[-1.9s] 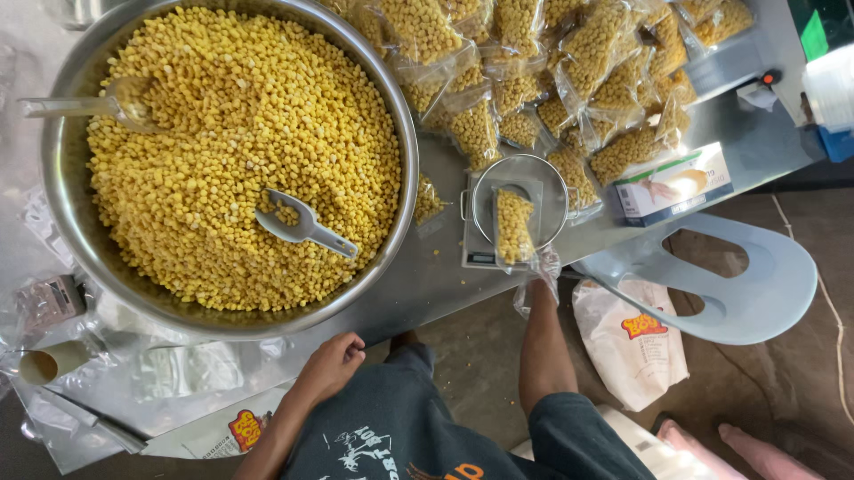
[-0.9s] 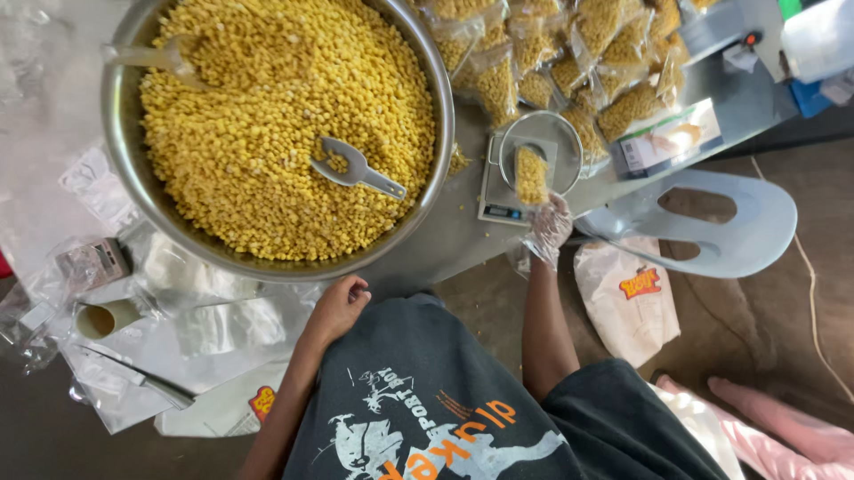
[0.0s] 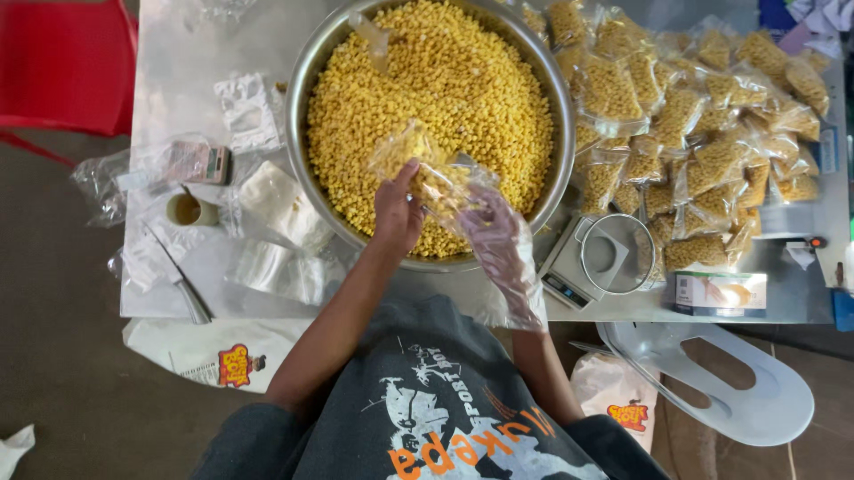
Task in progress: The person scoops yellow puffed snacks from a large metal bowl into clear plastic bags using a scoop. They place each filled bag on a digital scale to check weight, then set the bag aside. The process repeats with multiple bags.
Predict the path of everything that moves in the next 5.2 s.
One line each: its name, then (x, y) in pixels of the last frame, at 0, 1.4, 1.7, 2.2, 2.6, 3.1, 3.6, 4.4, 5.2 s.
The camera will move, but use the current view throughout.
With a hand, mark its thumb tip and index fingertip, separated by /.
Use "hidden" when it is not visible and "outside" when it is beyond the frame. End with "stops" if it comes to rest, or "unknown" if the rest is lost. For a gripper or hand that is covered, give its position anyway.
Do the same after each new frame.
clear plastic snack bag: (424, 176) (452, 215) (613, 240) (604, 262) (602, 260) (602, 260) (609, 262) (407, 192) (388, 207)
left hand: (413, 168)/(412, 173) (435, 193)/(446, 203) (489, 222)/(494, 233) (451, 250)/(456, 259) (442, 255)/(447, 261) (432, 260)/(435, 265) (436, 260)/(437, 265) (400, 193)/(404, 192) (358, 205)/(376, 203)
right hand: (457, 215)/(471, 185) (496, 199)/(479, 192) (646, 263)/(647, 252) (588, 292)/(614, 289) (593, 323)/(594, 318) (597, 310)/(611, 305) (614, 274)/(625, 269) (450, 226)/(449, 209) (439, 210)/(447, 187)

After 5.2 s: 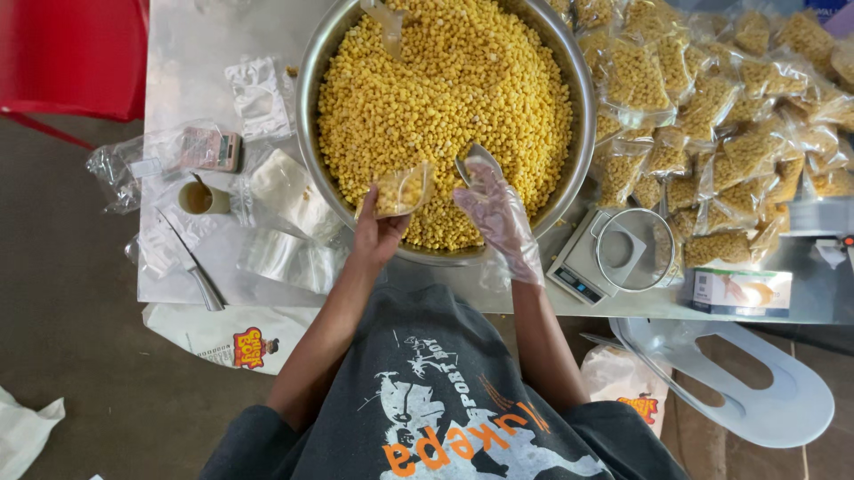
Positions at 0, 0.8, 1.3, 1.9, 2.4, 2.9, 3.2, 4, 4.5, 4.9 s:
clear plastic snack bag: (402, 191) (645, 254) (627, 252) (627, 252) (627, 254) (543, 197) (445, 188) (399, 183) (412, 211) (427, 205)
left hand: (371, 188)/(389, 187) (470, 242)/(477, 254) (448, 243)/(454, 251) (434, 240)/(439, 245) (442, 244)/(445, 249) (494, 211)/(502, 218) (436, 193)/(434, 188) (391, 193)/(389, 188) (388, 206)/(415, 208) (385, 198)/(384, 154)
right hand: (454, 194)/(462, 171) (649, 268)/(663, 263) (604, 304)/(624, 302) (618, 303)/(631, 297) (623, 274)/(636, 271) (593, 231)/(590, 216) (528, 234)/(525, 210) (447, 211)/(450, 200) (459, 222)/(445, 181) (457, 217)/(465, 205)

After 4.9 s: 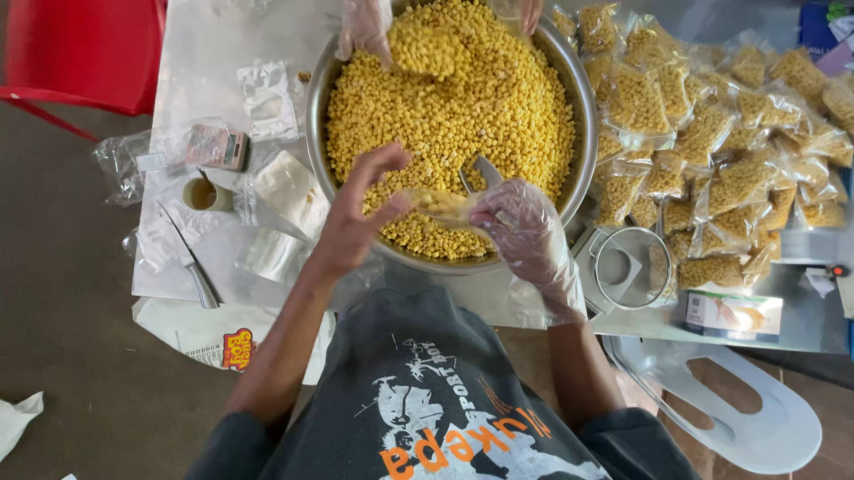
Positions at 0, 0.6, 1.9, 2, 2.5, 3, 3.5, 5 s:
clear plastic snack bag: (440, 207) (475, 240) (510, 257) (512, 258) (527, 229) (518, 227) (590, 156) hidden
left hand: (403, 197)/(403, 154) (477, 239)/(471, 224) (510, 263)/(511, 250) (513, 260)/(508, 251) (528, 247)/(528, 233) (518, 230)/(519, 229) (491, 215)/(489, 208) (326, 278)/(320, 273)
right hand: (470, 220)/(478, 209) (485, 231)/(495, 220) (531, 262)/(536, 253) (537, 261)/(542, 252) (544, 245)/(552, 233) (536, 239)/(543, 234) (691, 142)/(651, 140) (493, 253)/(494, 251)

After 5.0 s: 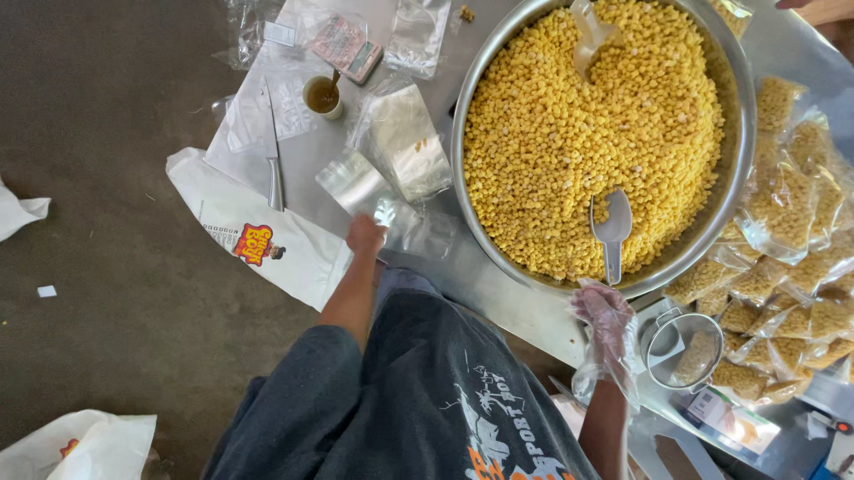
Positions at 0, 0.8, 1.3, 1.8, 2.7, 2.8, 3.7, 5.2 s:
clear plastic snack bag: (407, 229) (485, 254) (514, 255) (498, 241) (577, 166) (566, 159) (540, 168) (489, 162)
grey plastic scoop: (611, 229) (611, 229) (611, 229) (611, 229) (611, 229) (611, 229) (611, 229) (629, 243)
left hand: (385, 231)/(381, 223) (497, 266)/(482, 265) (539, 295)/(523, 296) (568, 297)/(554, 286) (588, 232)/(556, 237) (591, 254)/(580, 213) (619, 279)/(615, 213) (537, 144)/(533, 148)
right hand: (589, 293)/(588, 289) (516, 264)/(504, 261) (548, 289)/(530, 288) (559, 267)/(541, 281) (608, 273)/(605, 237) (612, 282)/(627, 253) (524, 310)/(571, 248) (664, 280)/(646, 240)

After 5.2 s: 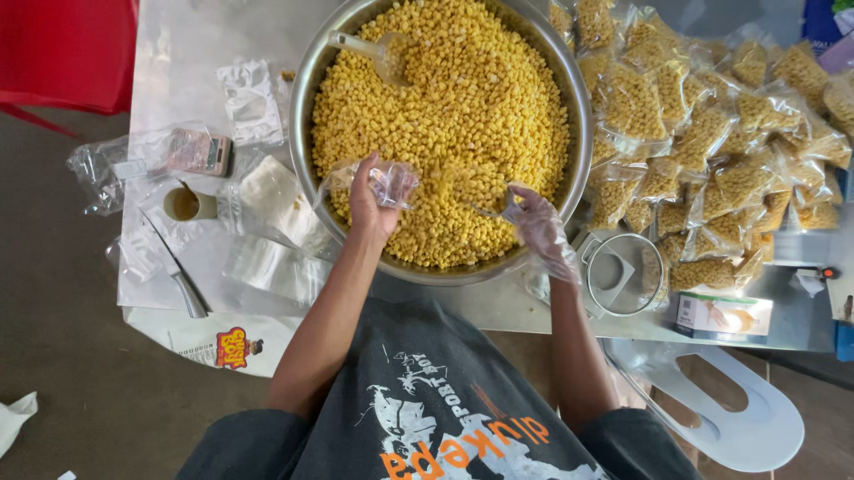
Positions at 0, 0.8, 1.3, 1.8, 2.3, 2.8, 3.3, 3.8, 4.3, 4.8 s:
clear plastic snack bag: (371, 183) (394, 165) (405, 176) (403, 176) (407, 175) (404, 175) (378, 183) (445, 225) (397, 201) (400, 208)
grey plastic scoop: (488, 204) (483, 189) (473, 187) (477, 186) (453, 180) (443, 173) (455, 196) (483, 219) (495, 198) (483, 190)
left hand: (373, 157)/(383, 158) (416, 139)/(418, 139) (426, 151)/(421, 162) (413, 147)/(427, 156) (413, 153)/(435, 153) (420, 149)/(438, 145) (435, 258)/(430, 244) (448, 260)/(454, 206) (424, 224)/(386, 167) (416, 234)/(393, 175)
right hand: (534, 222)/(507, 194) (515, 207)/(513, 181) (503, 183)/(487, 183) (509, 191)/(507, 166) (492, 191)/(488, 162) (466, 169)/(468, 158) (474, 234)/(470, 186) (516, 247)/(517, 195) (501, 212)/(501, 197) (514, 202)/(500, 199)

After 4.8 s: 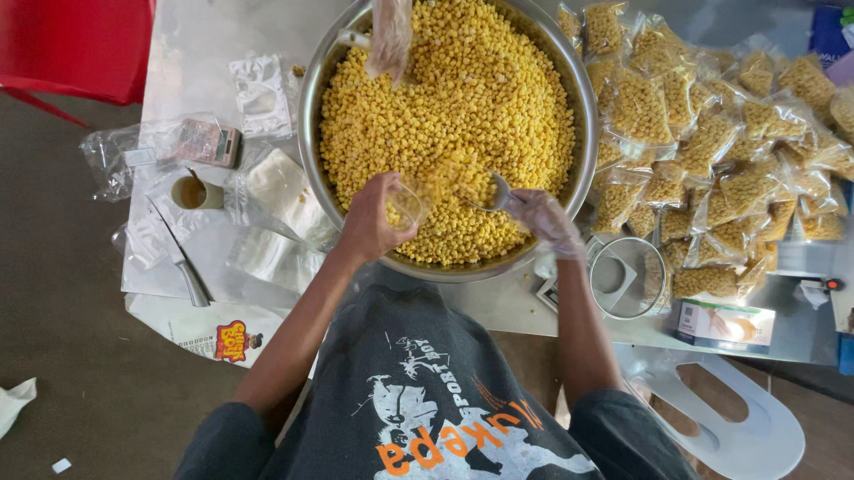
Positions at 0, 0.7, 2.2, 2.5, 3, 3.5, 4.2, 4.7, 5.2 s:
clear plastic snack bag: (404, 205) (423, 196) (438, 193) (453, 200) (502, 218) (552, 229) (651, 269) (617, 284) (613, 283)
grey plastic scoop: (486, 192) (480, 184) (454, 193) (465, 202) (484, 190) stops
left hand: (419, 232)/(399, 173) (456, 229)/(450, 162) (457, 214)/(430, 156) (474, 231)/(442, 164) (467, 216)/(483, 210) (488, 201)/(509, 220) (496, 239)/(487, 246) (442, 251)/(439, 257) (436, 258)/(434, 264)
right hand: (517, 204)/(502, 201) (510, 185)/(509, 168) (471, 224)/(455, 208) (458, 234)/(454, 216) (549, 234)/(540, 222) (604, 271)/(601, 252) (687, 295)/(686, 290) (614, 317)/(617, 312) (628, 327)/(632, 328)

